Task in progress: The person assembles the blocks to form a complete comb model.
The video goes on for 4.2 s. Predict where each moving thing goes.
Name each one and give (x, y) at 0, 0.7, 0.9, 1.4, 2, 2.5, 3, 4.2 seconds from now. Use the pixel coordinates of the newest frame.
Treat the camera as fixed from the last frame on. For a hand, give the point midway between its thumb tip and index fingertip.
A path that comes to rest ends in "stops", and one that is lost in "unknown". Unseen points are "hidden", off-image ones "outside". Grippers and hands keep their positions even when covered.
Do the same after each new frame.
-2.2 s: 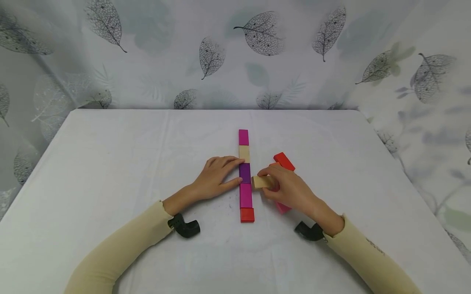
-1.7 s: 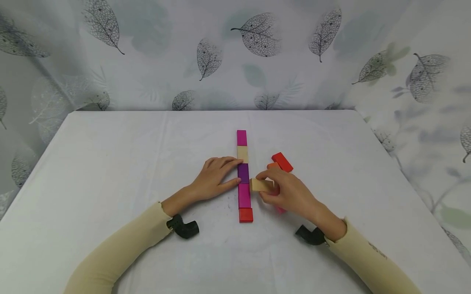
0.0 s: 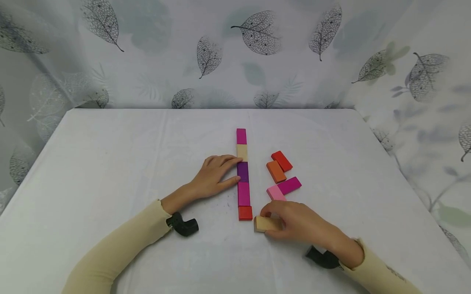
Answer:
natural wood block: (268, 225) (265, 232) (264, 237) (266, 242) (259, 245) (251, 240) (248, 236) (246, 234)
right hand: (267, 226) (263, 233) (263, 234) (269, 242) (261, 250) (255, 246) (252, 244) (249, 238)

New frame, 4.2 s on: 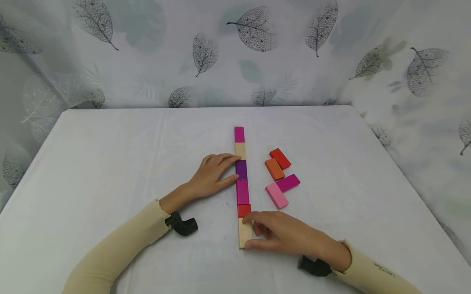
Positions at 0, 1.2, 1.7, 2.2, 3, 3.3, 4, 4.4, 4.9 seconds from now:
right hand: (248, 237) (264, 205) (270, 188) (274, 177) (283, 165) (284, 164) stops

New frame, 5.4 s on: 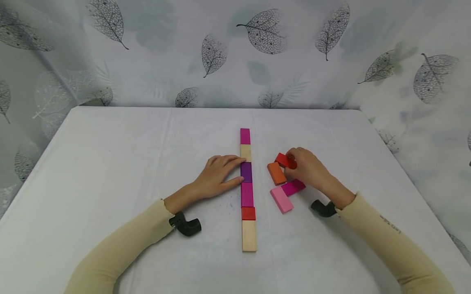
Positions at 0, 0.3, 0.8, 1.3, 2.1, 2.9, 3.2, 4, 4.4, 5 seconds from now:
red rectangular block: (286, 161) (285, 158) (283, 153) (279, 147) (270, 139) (262, 136) (259, 134) stops
right hand: (289, 164) (288, 161) (286, 155) (283, 148) (274, 140) (264, 135) (262, 134) stops

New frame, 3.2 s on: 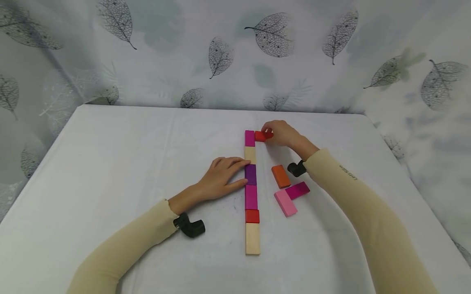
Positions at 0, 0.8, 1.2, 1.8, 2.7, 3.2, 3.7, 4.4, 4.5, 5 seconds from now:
right hand: (267, 137) (266, 136) (265, 136) (265, 136) (264, 132) (256, 132) (253, 133) (257, 132) (258, 132) (263, 139)

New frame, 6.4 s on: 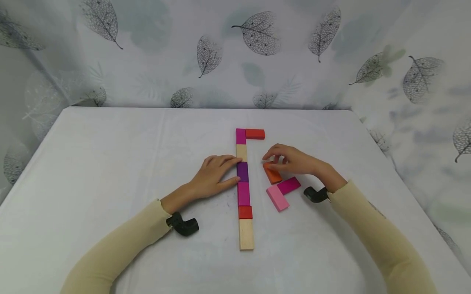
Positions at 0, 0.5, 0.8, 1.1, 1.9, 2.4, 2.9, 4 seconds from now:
orange block: (272, 173) (272, 171) (272, 171) (272, 170) (269, 164) (264, 157) (259, 156) (256, 152)
right hand: (268, 165) (272, 168) (271, 170) (270, 169) (266, 164) (262, 156) (258, 156) (253, 153)

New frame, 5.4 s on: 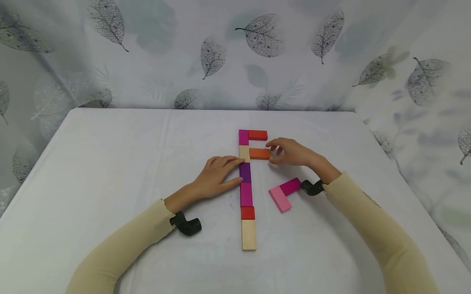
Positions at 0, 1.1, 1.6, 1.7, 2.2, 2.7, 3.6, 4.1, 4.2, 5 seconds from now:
magenta block: (291, 186) (291, 186) (291, 186) (291, 187) (291, 187) (290, 184) (284, 177) (276, 176) (275, 175) (264, 175)
right hand: (270, 155) (286, 175) (289, 190) (290, 190) (290, 190) (289, 187) (284, 179) (276, 178) (274, 177) (264, 176)

